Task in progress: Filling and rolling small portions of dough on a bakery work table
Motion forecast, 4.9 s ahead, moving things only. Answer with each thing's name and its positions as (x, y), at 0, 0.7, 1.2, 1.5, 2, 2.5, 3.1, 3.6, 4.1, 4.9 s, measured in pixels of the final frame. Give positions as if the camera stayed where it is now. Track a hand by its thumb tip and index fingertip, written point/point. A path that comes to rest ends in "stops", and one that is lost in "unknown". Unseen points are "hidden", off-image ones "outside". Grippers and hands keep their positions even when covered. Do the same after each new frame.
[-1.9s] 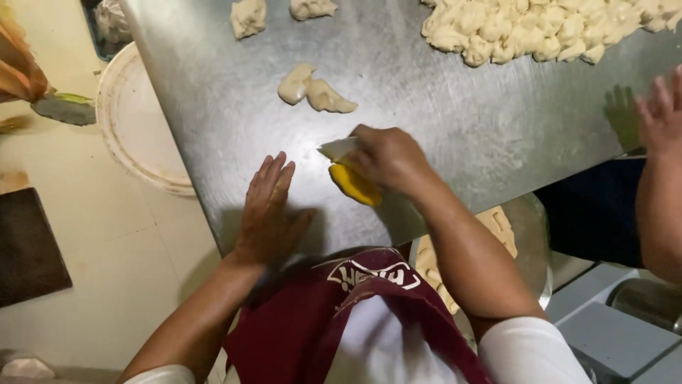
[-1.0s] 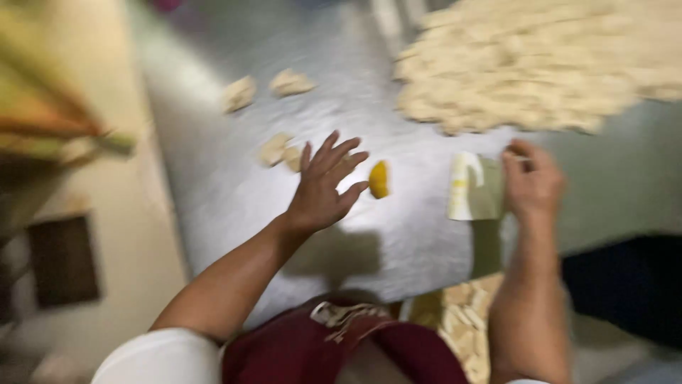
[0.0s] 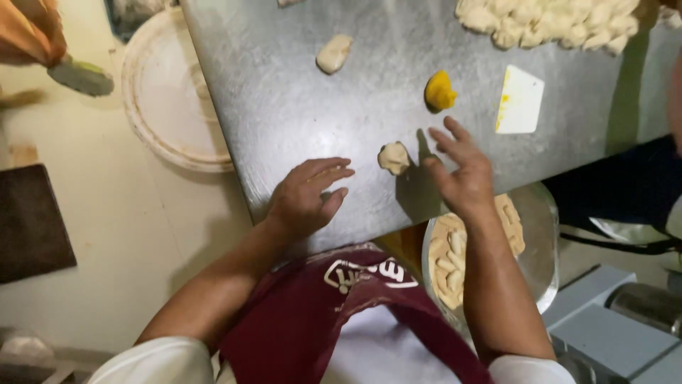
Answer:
small piece of dough: (393, 158) (420, 167) (454, 74) (481, 97) (449, 145) (449, 131) (423, 148) (411, 175) (404, 170) (390, 166)
left hand: (345, 189)/(351, 174) (414, 172)/(408, 159) (451, 76)/(443, 74) (478, 87)/(467, 89) (446, 143)/(441, 131) (441, 115)/(435, 117) (414, 146)/(412, 128) (410, 192)/(406, 160) (407, 191)/(405, 163) (412, 220)/(399, 189)
right hand: (430, 161)/(432, 132) (443, 114)/(465, 86) (472, 104)/(477, 92) (528, 110)/(540, 92) (452, 156)/(461, 131) (478, 94)/(479, 86) (437, 176)/(439, 143) (422, 174)/(419, 166) (404, 168)/(401, 141) (401, 152)/(399, 140)

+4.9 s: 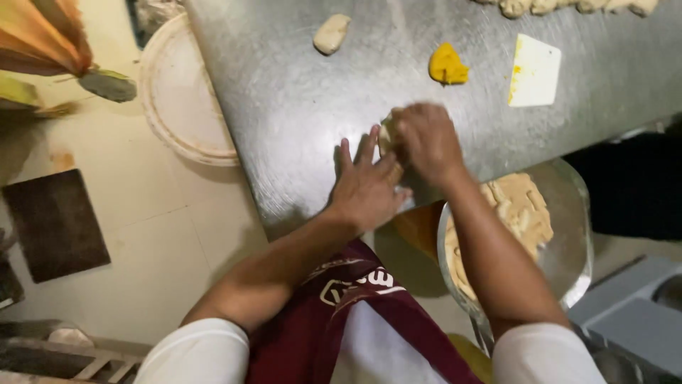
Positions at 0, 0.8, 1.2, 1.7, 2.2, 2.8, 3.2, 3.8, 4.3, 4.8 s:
small piece of dough: (386, 138) (415, 146) (410, 149) (407, 160) (398, 158) (387, 156) (514, 229) hidden hidden hidden
small piece of dough: (331, 34) (331, 34) (331, 34) (331, 34) (331, 34) (331, 34) (331, 34) (373, 111) (374, 125) (359, 121)
left hand: (412, 192)/(399, 163) (404, 178)/(397, 164) (403, 177)/(397, 161) (402, 209)/(400, 171) (330, 229)/(326, 211) (291, 214)/(286, 202) (296, 141)/(297, 125) (291, 160)/(285, 146) (287, 193)/(286, 181) (342, 145)/(339, 126)
right hand: (398, 124)/(396, 112) (419, 137)/(421, 117) (414, 164)/(411, 158) (406, 183)/(407, 167) (360, 193)/(384, 154) (401, 137)/(401, 112) (491, 183)/(509, 152) (385, 91)/(379, 80) (379, 173)/(373, 161) (360, 63)/(352, 44)

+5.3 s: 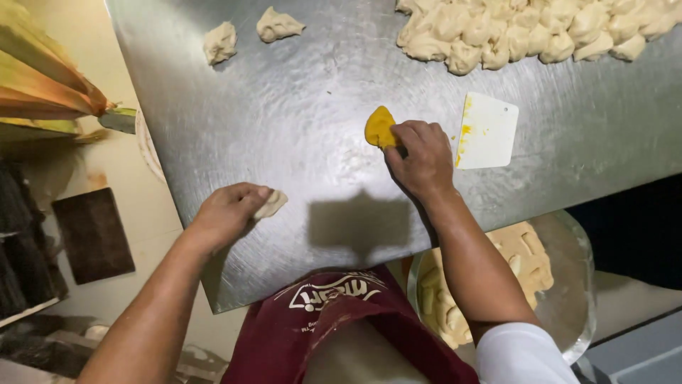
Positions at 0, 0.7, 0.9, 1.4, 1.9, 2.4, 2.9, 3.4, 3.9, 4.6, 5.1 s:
small piece of dough: (270, 203) (308, 196) (306, 219) (332, 195) (339, 192) (323, 186) (321, 177) (327, 185) (338, 180) (333, 199) (328, 198)
left hand: (270, 191)/(270, 196) (290, 198)/(303, 181) (299, 224)/(307, 196) (336, 226)/(314, 158) (331, 198)/(333, 193) (355, 233)/(341, 198) (320, 237)/(324, 204) (306, 257)/(313, 219) (323, 212)/(331, 190) (314, 246)/(320, 215) (248, 202)/(241, 186)
right hand: (390, 145)/(393, 130) (330, 212)/(310, 171) (319, 216)/(317, 210) (339, 212)/(331, 198) (346, 208)/(341, 168) (303, 156)/(294, 132) (305, 206)/(316, 194) (317, 242)/(323, 218) (342, 205)/(337, 183) (329, 222)/(327, 214) (278, 228)/(304, 188)

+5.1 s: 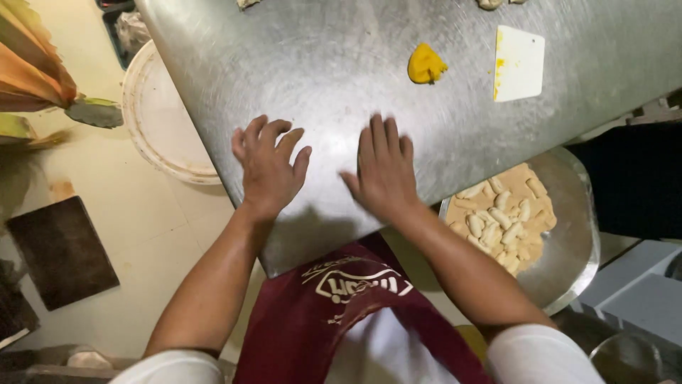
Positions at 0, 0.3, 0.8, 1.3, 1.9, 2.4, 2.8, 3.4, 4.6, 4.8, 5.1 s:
small piece of dough: outside outside outside outside (362, 140) (374, 142) (355, 162) (396, 167) (399, 130) (400, 124) (392, 114)
left hand: (306, 149)/(300, 132) (310, 139)/(296, 124) (301, 149)/(291, 131) (301, 141)/(288, 124) (286, 139)/(280, 125) (382, 139)/(360, 125) (354, 151)/(351, 148) (379, 153)/(386, 152) (412, 136)/(402, 115) (395, 126)/(395, 114) (416, 171)/(416, 122)
right hand: (339, 174)/(364, 128) (326, 73)/(347, 22) (374, 157)/(376, 137) (377, 60)/(373, 36) (359, 140)/(354, 132) (421, 44)/(388, 28) (427, 77)/(434, 58) (412, 164)/(411, 142) (421, 125)/(411, 121) (417, 129)/(420, 90) (414, 122)/(395, 87)

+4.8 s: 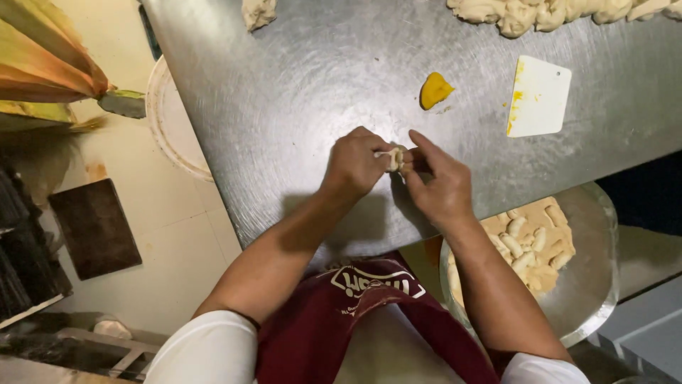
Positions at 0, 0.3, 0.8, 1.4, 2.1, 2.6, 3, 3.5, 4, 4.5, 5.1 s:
small piece of dough: (395, 159) (386, 150) (386, 159) (393, 159) (399, 158) (394, 171) (425, 198) (464, 231) (503, 264) hidden hidden
small piece of dough: (258, 12) (258, 12) (258, 12) (258, 12) (258, 12) (258, 12) (258, 12) (258, 12) outside (354, 183) (370, 154)
left hand: (391, 160)/(392, 148) (405, 211)/(409, 162) (409, 233)/(396, 182) (390, 218)/(382, 190) (392, 164)/(386, 138) (397, 187)/(394, 154) (376, 215)/(373, 201) (316, 210)/(302, 189) (260, 10)/outside (309, 196)/(308, 163) (368, 144)/(355, 126)
right hand: (410, 170)/(414, 132) (407, 161)/(391, 125) (348, 106)/(347, 91) (392, 205)/(397, 187) (414, 149)/(407, 131) (402, 169)/(398, 159) (371, 139)/(377, 125) (352, 122)/(369, 72) (511, 272)/(533, 248) (359, 138)/(369, 108) (417, 133)/(455, 94)

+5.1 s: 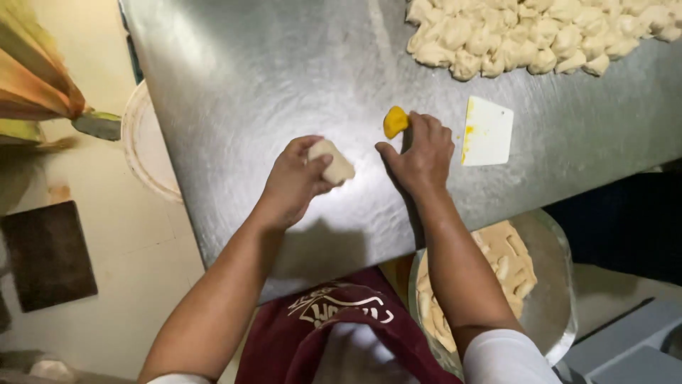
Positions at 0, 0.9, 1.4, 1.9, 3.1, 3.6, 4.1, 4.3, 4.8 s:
small piece of dough: (331, 162) (356, 161) (309, 190) (351, 166) (328, 181) (333, 185) (341, 185) (333, 190) (330, 196)
left hand: (330, 154)/(320, 139) (344, 143)/(354, 140) (320, 217)/(294, 148) (345, 167)/(347, 165) (325, 243)/(325, 205) (328, 241)/(328, 207) (337, 184)/(342, 169) (330, 207)/(329, 192) (329, 238)/(332, 200)
right hand: (380, 149)/(411, 115) (386, 176)/(381, 121) (320, 204)/(314, 170) (357, 181)/(356, 146) (334, 232)/(341, 211) (338, 229)/(340, 209) (348, 179)/(348, 166) (349, 198)/(344, 188) (323, 220)/(337, 195)

